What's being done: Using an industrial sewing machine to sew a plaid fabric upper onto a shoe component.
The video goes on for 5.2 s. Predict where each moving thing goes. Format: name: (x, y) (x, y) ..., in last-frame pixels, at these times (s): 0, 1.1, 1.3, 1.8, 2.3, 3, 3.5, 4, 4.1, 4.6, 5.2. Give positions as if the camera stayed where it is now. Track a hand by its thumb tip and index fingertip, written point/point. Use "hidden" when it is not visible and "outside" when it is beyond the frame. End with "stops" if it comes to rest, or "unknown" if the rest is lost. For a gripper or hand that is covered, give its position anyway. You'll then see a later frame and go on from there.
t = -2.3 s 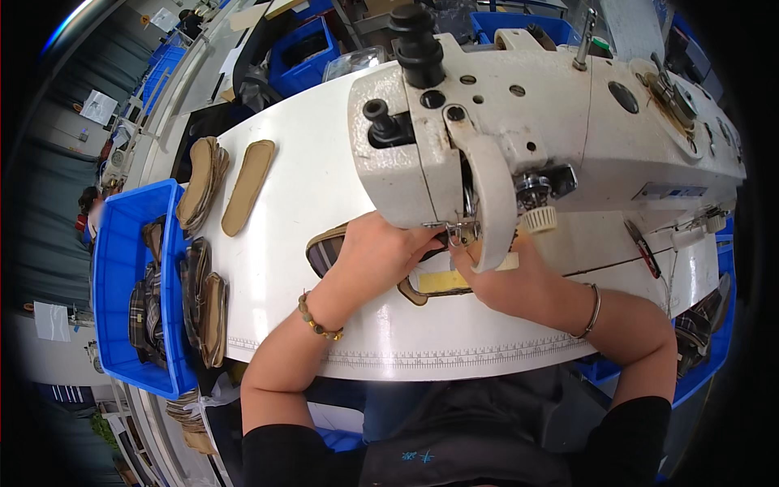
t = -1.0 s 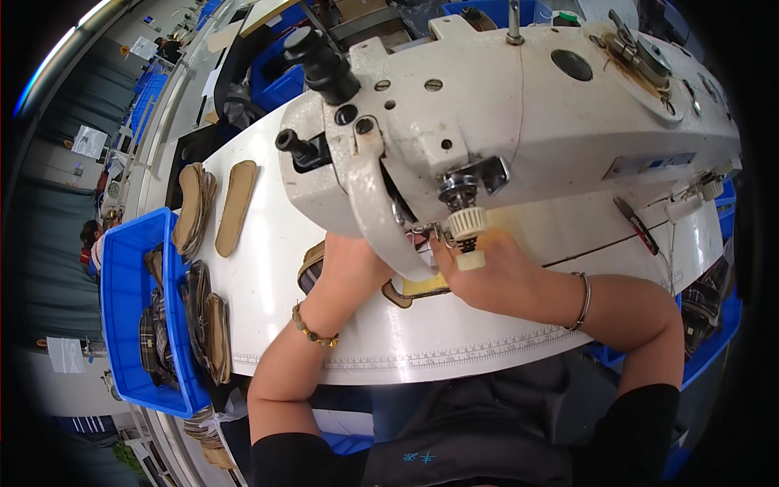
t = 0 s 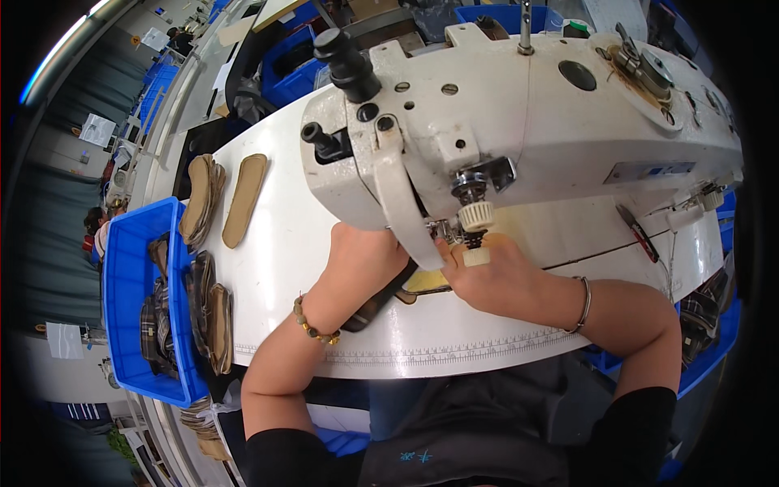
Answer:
plaid fabric upper with tan shoe piece: (385, 290) (405, 304) (404, 302) (410, 299) (421, 301) (416, 303) (428, 308) (424, 289) (425, 288) (434, 269) (435, 262)
left hand: (410, 235)/(408, 217) (425, 235)/(409, 219) (427, 236)/(417, 210) (427, 228)/(425, 206) (425, 229)/(418, 205) (403, 250)/(406, 233) (420, 293)/(438, 270) (413, 270)/(430, 247) (411, 272)/(428, 247) (408, 331)/(435, 282) (407, 328)/(437, 284)
right hand: (458, 274)/(462, 272) (458, 283)/(458, 280) (461, 280)/(461, 278) (461, 274)/(443, 257) (460, 270)/(443, 251) (452, 317)/(458, 303) (462, 317)/(466, 299) (459, 303)/(465, 293) (457, 300)/(466, 293) (462, 327)/(465, 313) (458, 349)/(467, 338)

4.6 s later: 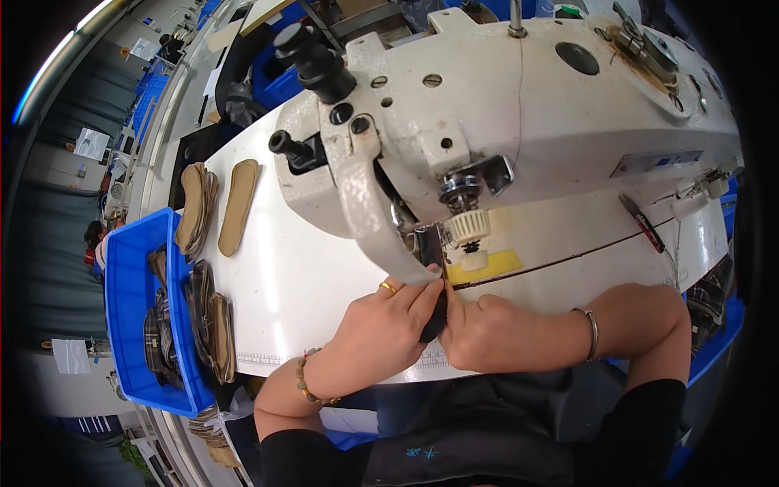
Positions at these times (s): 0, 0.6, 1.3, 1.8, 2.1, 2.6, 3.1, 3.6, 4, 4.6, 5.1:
plaid fabric upper with tan shoe piece: (432, 270) (432, 263) (429, 249) (420, 246) (423, 246) (426, 246) (420, 247) (420, 247) (427, 236) (413, 240) (413, 237)
left hand: (408, 335)/(433, 283) (407, 331)/(436, 286) (412, 293)/(430, 261) (416, 297)/(431, 271) (424, 299)/(438, 272) (428, 304)/(450, 279) (413, 302)/(436, 273) (417, 303)/(439, 279) (414, 280)/(427, 255) (381, 253)/(385, 236) (409, 255)/(408, 242)
right hand: (463, 328)/(466, 314) (460, 350)/(469, 340) (455, 312)/(464, 308) (460, 321)/(462, 306) (459, 328)/(459, 306) (460, 328)/(460, 311) (462, 329)/(458, 310) (460, 332)/(457, 311) (453, 310)/(452, 294) (444, 255)/(443, 247) (447, 248)/(448, 238)

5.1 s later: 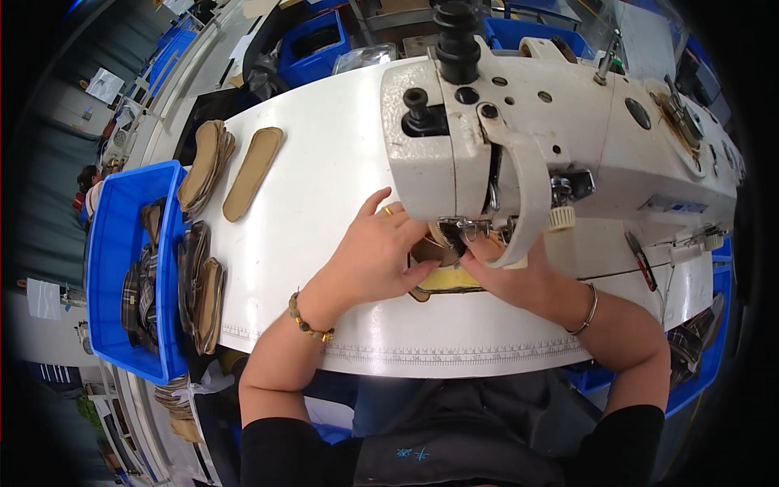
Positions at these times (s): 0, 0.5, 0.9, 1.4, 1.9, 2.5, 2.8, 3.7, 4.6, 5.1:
plaid fabric upper with tan shoe piece: (436, 234) (441, 228) (430, 219) (432, 215) (420, 201) (425, 220) (427, 225) (435, 233) stops
left hand: (429, 251)/(431, 237) (426, 249)/(429, 237) (434, 249)/(432, 244) (434, 247)/(434, 240) (435, 246)/(430, 248) (447, 262)/(444, 233) (443, 254)/(447, 231) (439, 262)/(446, 244) stops
right hand: (464, 251)/(468, 241) (467, 246)/(471, 245) (474, 259)/(473, 253) (475, 241)/(467, 234) (476, 245)/(460, 230) (466, 246)/(474, 249) (470, 255)/(469, 249) (459, 244)/(464, 239) (468, 271)/(478, 266) (475, 268)/(467, 253)

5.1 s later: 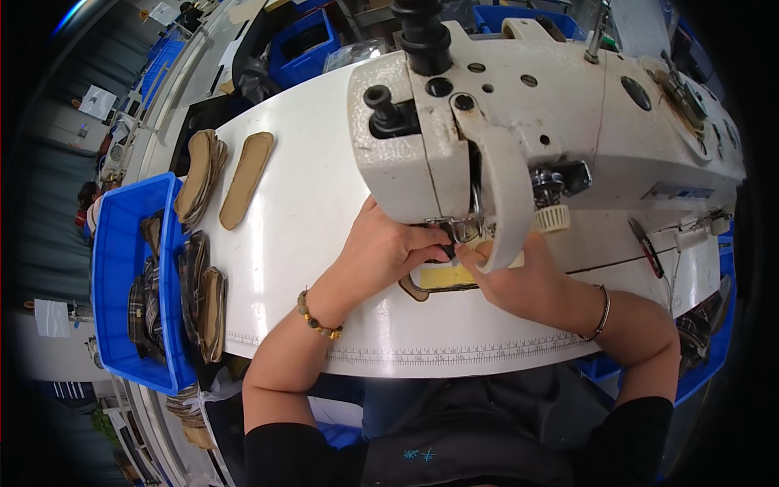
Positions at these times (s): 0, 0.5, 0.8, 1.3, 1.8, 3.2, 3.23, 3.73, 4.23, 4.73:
plaid fabric upper with tan shoe piece: (433, 231) (432, 225) (433, 226) (436, 229) (427, 231) hidden hidden hidden (376, 226) (377, 226)
left hand: (438, 263)/(441, 243) (447, 240)/(440, 217) (448, 239)/(440, 215) (436, 246)/(438, 231) (432, 242)/(434, 222) (407, 232)/(404, 213) (407, 232)/(405, 212) (411, 230)/(410, 207) (419, 224)/(414, 200) (442, 221)/(426, 203)
right hand: (474, 263)/(465, 249) (467, 241)/(480, 243) (467, 245)/(494, 250) (471, 263)/(462, 245) (474, 272)/(458, 249) (465, 278)/(472, 270) (466, 279)/(471, 270) (463, 276)/(470, 268) (462, 279)/(462, 276) (463, 276)/(456, 259)

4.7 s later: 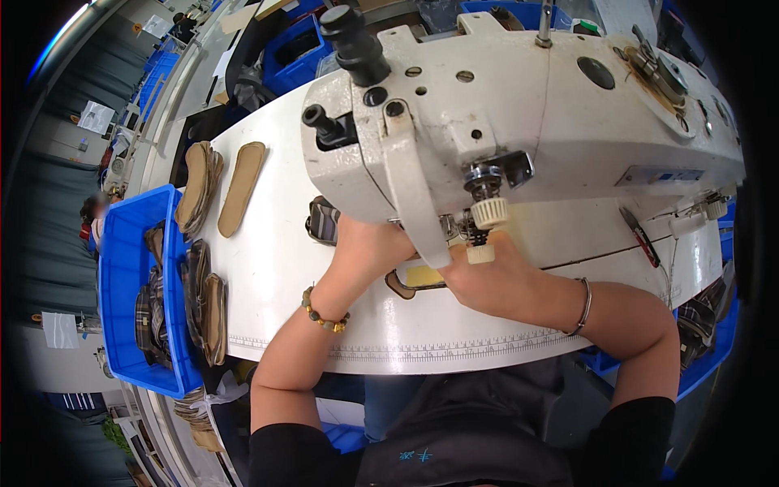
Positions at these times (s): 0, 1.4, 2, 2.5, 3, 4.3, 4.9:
plaid fabric upper with tan shoe piece: (365, 226) (375, 242) (395, 259) (391, 260) (370, 256) stops
left hand: (428, 219)/(412, 202) (389, 265)/(386, 260) (400, 256)/(419, 251) (389, 239)/(401, 228) (406, 257)/(412, 241) (417, 255)/(425, 238) (413, 249)/(421, 235)
right hand: (452, 272)/(444, 256) (437, 256)/(439, 246) (447, 251)/(445, 248) (456, 264)/(444, 254) (455, 264)/(443, 248) (460, 275)/(457, 269) (461, 269)/(443, 244)

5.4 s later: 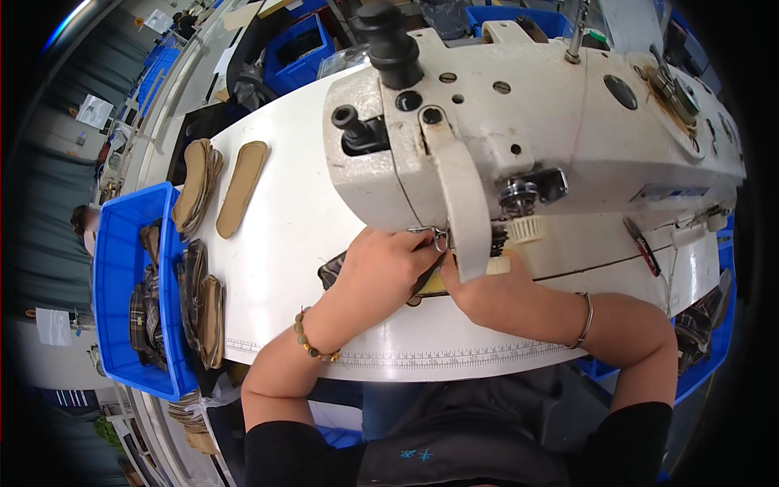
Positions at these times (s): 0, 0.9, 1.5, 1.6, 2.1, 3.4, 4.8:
plaid fabric upper with tan shoe piece: (377, 268) (381, 269) (383, 271) (383, 270) (399, 283) (397, 281) (405, 305)
left hand: (426, 264)/(438, 248) (417, 255)/(428, 249) (418, 255)/(428, 247) (418, 252)/(421, 249) (425, 254)/(431, 245) (406, 254)/(428, 244) (410, 257)/(425, 244)
right hand: (462, 282)/(453, 258) (464, 288)/(469, 284) (459, 284)/(464, 282) (456, 285)/(455, 275) (455, 288)/(461, 286) (452, 290)/(456, 288) (452, 300)/(455, 290)

